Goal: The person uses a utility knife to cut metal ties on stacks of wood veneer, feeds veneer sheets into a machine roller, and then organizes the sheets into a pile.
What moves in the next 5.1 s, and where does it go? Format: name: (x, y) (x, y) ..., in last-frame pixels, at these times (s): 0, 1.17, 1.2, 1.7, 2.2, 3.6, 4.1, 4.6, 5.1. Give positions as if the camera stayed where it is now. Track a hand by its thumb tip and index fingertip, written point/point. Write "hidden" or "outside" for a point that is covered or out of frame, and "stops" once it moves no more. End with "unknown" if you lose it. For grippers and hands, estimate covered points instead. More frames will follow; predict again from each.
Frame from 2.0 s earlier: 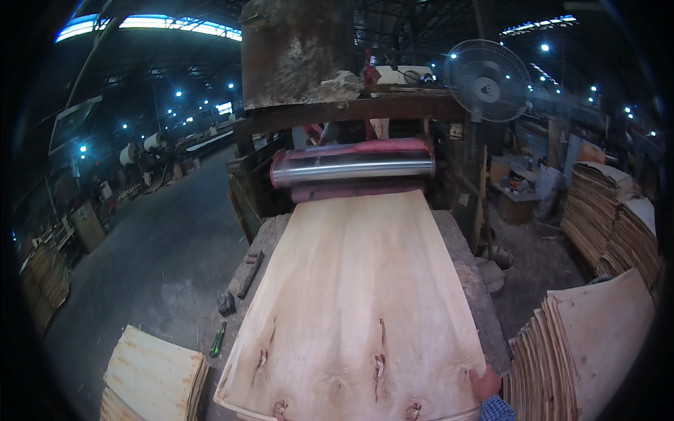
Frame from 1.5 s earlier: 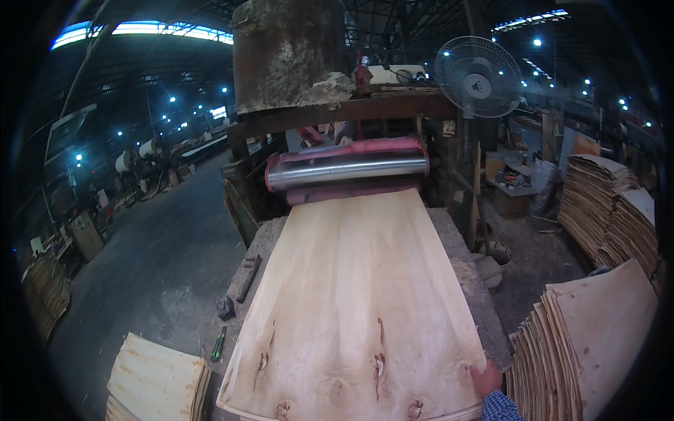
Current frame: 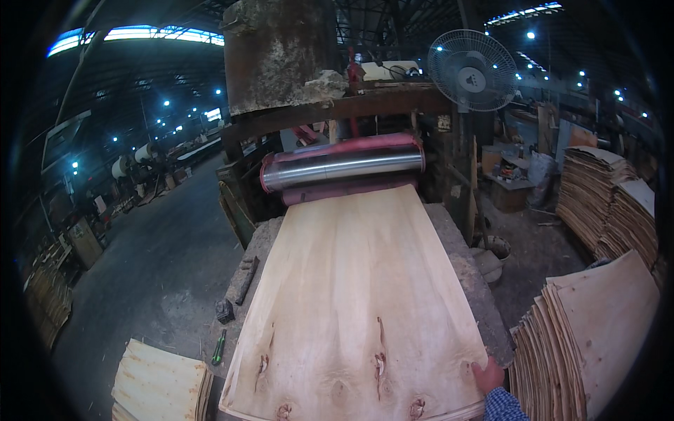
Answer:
right hand: (475, 367)/(486, 363) (475, 366)/(485, 361) (475, 366)/(485, 361) (475, 366)/(486, 362) (474, 368)/(487, 359) (475, 367)/(486, 361) (474, 368)/(485, 358) (482, 358)/(474, 350) (508, 336)/(489, 327)

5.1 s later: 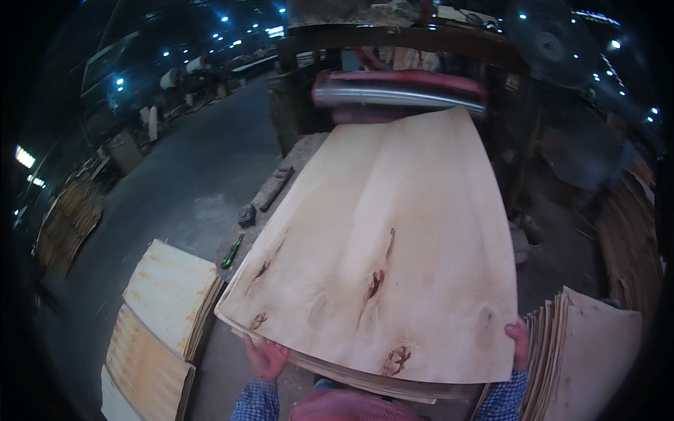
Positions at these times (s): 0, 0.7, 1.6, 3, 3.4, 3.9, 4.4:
veneer sheet with long dark knots: (381, 232) (352, 223) (359, 183) (343, 129) hidden hidden hidden
narrow veneer strip: hidden hidden (273, 272) (287, 233) (345, 250) (364, 181) (362, 132)
wide veneer strip: hidden hidden (308, 284) (290, 240) (322, 237) (378, 175) (372, 133)
split veneer sheet in strips: hidden hidden (363, 303) (363, 303) (363, 303) (351, 231) (372, 239)
left hand: (250, 332)/(275, 323) (289, 328)/(302, 328) (230, 310)/(232, 309) (269, 313)/(278, 307) (288, 319)/(292, 313) (289, 308)/(290, 311) (286, 306)/(288, 308)
right hand: (510, 327)/(496, 308) (358, 362)/(367, 342) (395, 231)/(398, 212) (348, 344)/(350, 336) (379, 369)/(379, 362) (407, 274)/(406, 271) (399, 246)/(408, 236)

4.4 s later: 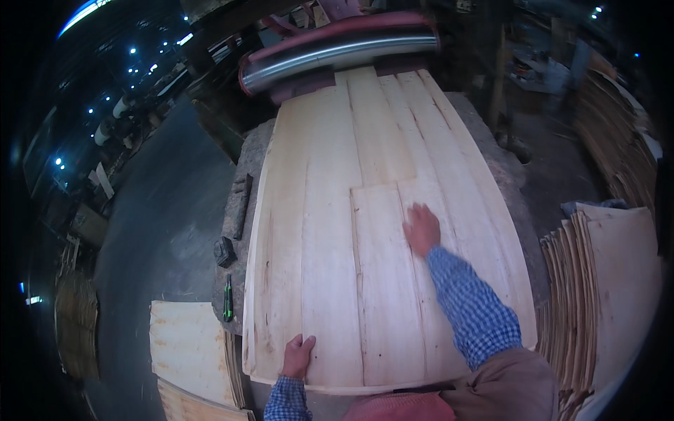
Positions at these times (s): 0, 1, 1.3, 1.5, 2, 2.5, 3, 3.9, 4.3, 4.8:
split veneer sheet in strips: (374, 226) (387, 261) (378, 246) (375, 214) (355, 149) (357, 145) (357, 145) hidden hidden hidden
veneer sheet with a row of knots: hidden hidden hidden (382, 373) (382, 373) (361, 257) (354, 301) (346, 183) (347, 152) (350, 141)
veneer sheet with a row of knots: hidden hidden hidden hidden hidden hidden hidden (379, 335) (379, 335) (368, 275)
left hand: (312, 339)/(316, 339) (295, 380)/(296, 367) (291, 352)/(291, 339) (281, 320)/(283, 309) (263, 351)/(258, 347) (239, 339)/(248, 336) (267, 372)/(268, 354) (249, 344)/(250, 338) (262, 346)/(259, 343) (244, 374)/(256, 359)
right hand: (407, 223)/(413, 207) (437, 408)/(442, 384) (445, 383)/(438, 358) (434, 342)/(427, 315) (404, 207)/(398, 190) (430, 324)/(432, 305) (427, 386)/(433, 356) (434, 283)/(426, 252) (412, 208)/(411, 190) (430, 359)/(436, 338)

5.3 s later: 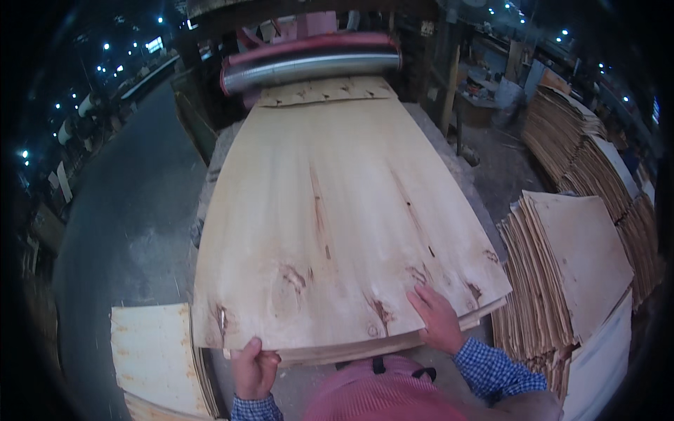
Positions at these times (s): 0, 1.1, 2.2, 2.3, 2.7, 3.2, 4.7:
veneer sheet with a row of knots: (342, 210) (327, 147) (311, 124) (311, 124) hidden hidden hidden
pale veneer sheet with brown stain: hidden (328, 263) (314, 239) (320, 228) (337, 203) (323, 144) (320, 83)
pale veneer sheet with small knots: hidden hidden hidden hidden hidden (336, 272) (340, 217)
left hand: (256, 333)/(256, 320) (236, 328)/(233, 327) (202, 289)/(212, 284) (212, 299)/(217, 292) (213, 322)/(221, 315) (230, 322)/(231, 322) (244, 370)/(239, 354)
right hand: (420, 324)/(412, 294) (375, 196)/(371, 179) (412, 323)/(403, 292) (422, 320)/(409, 293) (421, 323)/(408, 295) (371, 200)/(362, 180) (430, 349)/(414, 322)

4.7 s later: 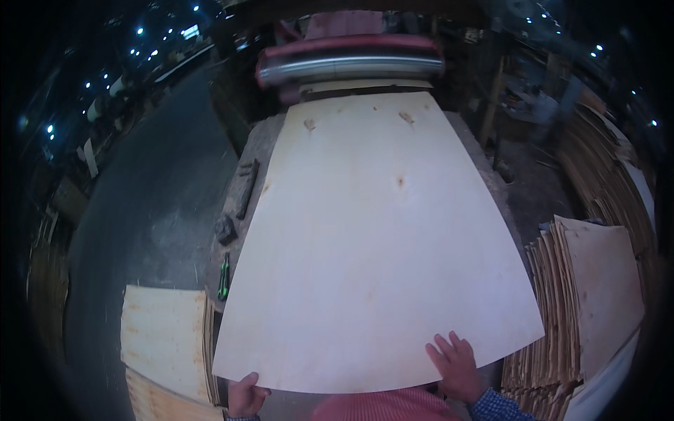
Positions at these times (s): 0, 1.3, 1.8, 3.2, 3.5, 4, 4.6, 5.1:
pale veneer sheet with small knots: (374, 232) (379, 138) (379, 138) hidden hidden hidden hidden hidden
plain pale veneer sheet: hidden (342, 274) (338, 258) (393, 88) (393, 88) (393, 88) hidden hidden
pale veneer sheet with two dark knots: hidden hidden hidden (374, 250) (383, 228) (381, 231) (396, 199) (358, 167)
left hand: (254, 370)/(251, 354) (276, 366)/(282, 362) (265, 343)/(262, 324) (283, 363)/(289, 362) (289, 349)/(294, 340) (297, 355)/(296, 341) (288, 327)/(297, 314) (284, 383)/(288, 378)
right hand: (442, 373)/(432, 345) (428, 297)/(430, 276) (458, 342)/(453, 314) (402, 219)/(407, 202) (408, 331)/(412, 309) (440, 353)/(435, 327) (448, 327)/(440, 299) (421, 216)/(411, 196)

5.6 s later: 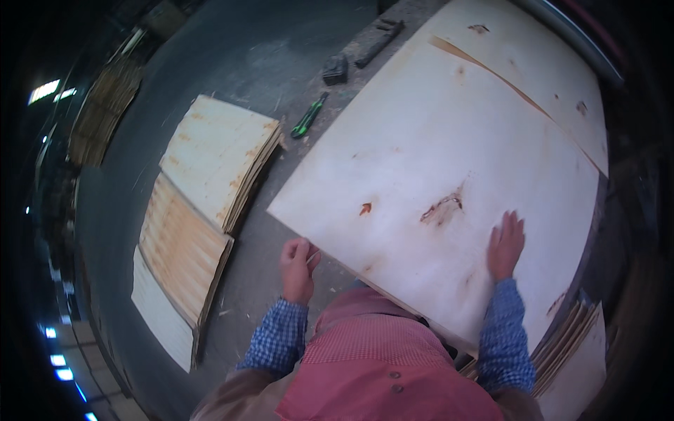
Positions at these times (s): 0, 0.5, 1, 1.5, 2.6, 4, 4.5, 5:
pale veneer sheet with central knot and red marks: (448, 179) (428, 195) (543, 181) (565, 93) hidden hidden hidden hidden
pale veneer sheet with grey smudge: hidden hidden hidden (440, 241) (489, 172) (498, 152) stops
left hand: (303, 241)/(309, 239) (344, 241)/(368, 232) (322, 254)/(336, 256) (315, 234)/(316, 241) (319, 224)/(336, 212) (325, 232)/(335, 230) (324, 229)/(332, 227) (329, 231)/(335, 230)
right hand: (497, 230)/(509, 214) (470, 331)/(492, 300) (435, 339)/(452, 311) (510, 227)/(521, 199) (432, 324)/(461, 301) unknown

